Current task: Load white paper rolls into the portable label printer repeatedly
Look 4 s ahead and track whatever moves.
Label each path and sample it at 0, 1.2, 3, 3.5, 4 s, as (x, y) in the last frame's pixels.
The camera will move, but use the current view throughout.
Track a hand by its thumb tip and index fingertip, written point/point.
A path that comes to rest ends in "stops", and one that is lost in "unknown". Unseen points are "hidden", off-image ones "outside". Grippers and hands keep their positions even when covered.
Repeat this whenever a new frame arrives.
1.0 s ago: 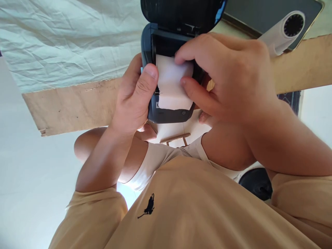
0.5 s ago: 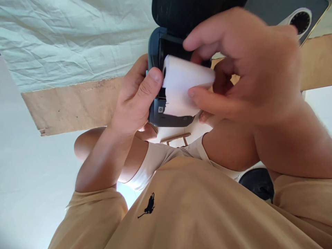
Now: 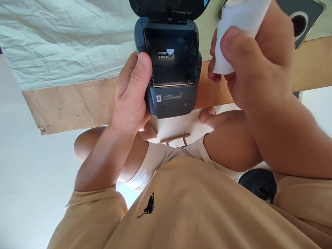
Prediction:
white paper roll with small core: (240, 31) (216, 43) (206, 49) stops
white paper roll with wide black core: (297, 26) (297, 26) (297, 26) (297, 26) (279, 34)
left hand: (152, 46)/(167, 63) (169, 37)/(163, 70) (177, 46)/(159, 67) unknown
right hand: (214, 38)/(202, 35) (232, 59)/(217, 24) (287, 4)/outside unknown

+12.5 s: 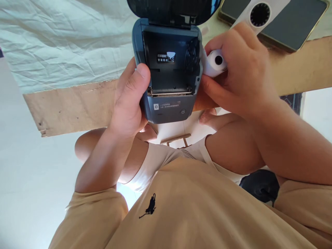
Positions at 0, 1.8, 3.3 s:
dark portable label printer: (168, 70) (167, 70) (168, 84)
white paper roll with small core: (215, 63) (180, 58) (171, 95)
right hand: (202, 80)/(197, 57) (158, 73)/(161, 49) (223, 100)/(231, 105)

